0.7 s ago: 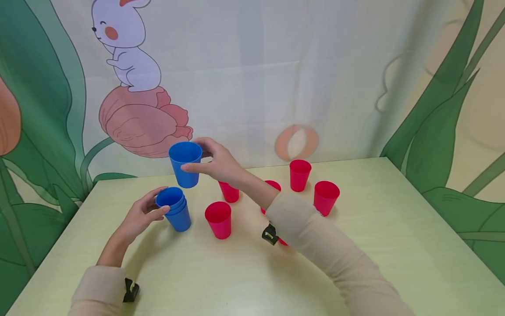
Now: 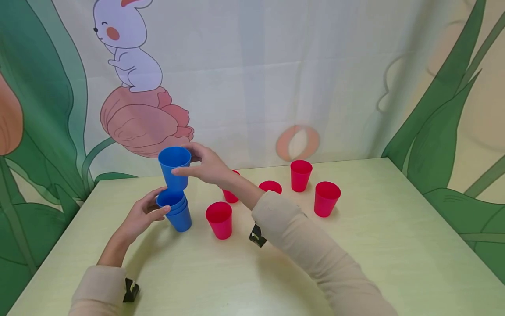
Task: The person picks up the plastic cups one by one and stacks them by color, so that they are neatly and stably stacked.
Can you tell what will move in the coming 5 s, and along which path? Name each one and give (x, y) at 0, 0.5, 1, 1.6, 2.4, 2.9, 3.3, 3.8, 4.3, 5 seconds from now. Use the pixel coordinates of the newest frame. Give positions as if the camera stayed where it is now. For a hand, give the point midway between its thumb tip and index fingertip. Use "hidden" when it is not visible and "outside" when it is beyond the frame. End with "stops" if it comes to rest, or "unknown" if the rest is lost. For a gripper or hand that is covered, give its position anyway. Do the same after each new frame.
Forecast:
blue plastic cup: (175, 168) (168, 176) (169, 182) (168, 189) (170, 195) stops
right hand: (183, 159) (176, 167) (177, 173) (176, 183) (179, 187) (185, 180) (190, 179) (200, 181) (214, 184) (243, 192)

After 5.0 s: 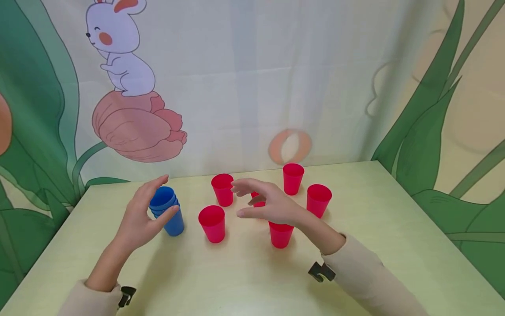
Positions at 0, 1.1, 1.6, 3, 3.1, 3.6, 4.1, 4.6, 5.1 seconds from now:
red plastic cup: (281, 233) (281, 233) (281, 233) (283, 227) (283, 227) (289, 209) (298, 191) (306, 185) (313, 183)
left hand: (179, 190) (251, 214) (268, 210) (281, 216) (282, 215) (287, 198) (296, 184) (302, 177) (309, 176)
right hand: (236, 195) (296, 201) (314, 187) (318, 193) stops

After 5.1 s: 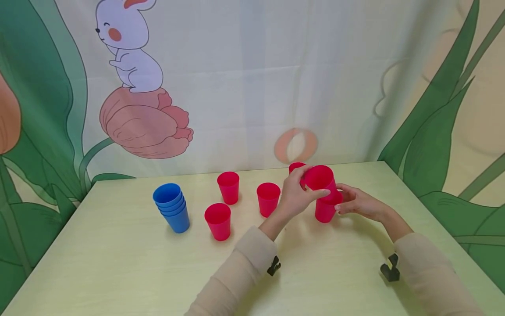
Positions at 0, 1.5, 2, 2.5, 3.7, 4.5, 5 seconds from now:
red plastic cup: (320, 183) (330, 197) stops
left hand: (315, 175) (322, 186) (320, 187) (317, 189) (287, 200) (254, 210) (235, 209)

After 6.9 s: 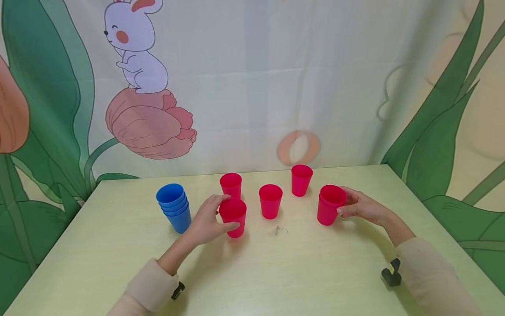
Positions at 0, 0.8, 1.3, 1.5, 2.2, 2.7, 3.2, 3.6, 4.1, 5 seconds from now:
red plastic cup: (234, 217) (264, 205) (278, 201) (287, 197) (308, 185) (322, 177) (329, 181) (329, 186) (333, 191) (334, 194)
left hand: (237, 206) (265, 196) (278, 191) (286, 187) (305, 176) (318, 170) (324, 172) (325, 178) (327, 182) (323, 185)

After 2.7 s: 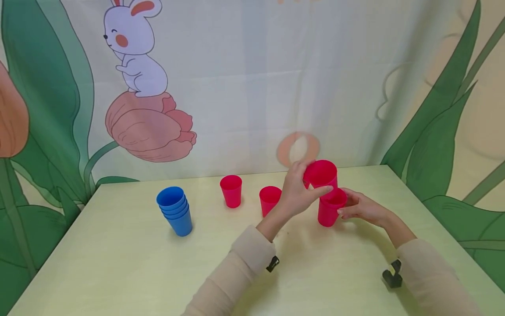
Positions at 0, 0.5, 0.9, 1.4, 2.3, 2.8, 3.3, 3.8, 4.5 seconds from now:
red plastic cup: (322, 178) (329, 182) (329, 187) (333, 192) (334, 196) stops
left hand: (318, 171) (324, 174) (325, 179) (327, 183) (323, 186) (308, 186) (294, 186) (279, 187) (270, 191)

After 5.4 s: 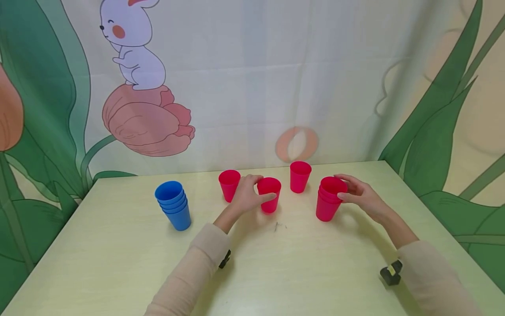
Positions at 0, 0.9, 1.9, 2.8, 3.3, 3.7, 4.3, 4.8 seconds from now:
red plastic cup: (269, 194) (281, 183) (306, 166) (327, 167) (329, 172) (332, 178) (334, 182) (334, 184)
left hand: (268, 184) (280, 174) (300, 157) (319, 159) (321, 163) (324, 168) (326, 173) (326, 176)

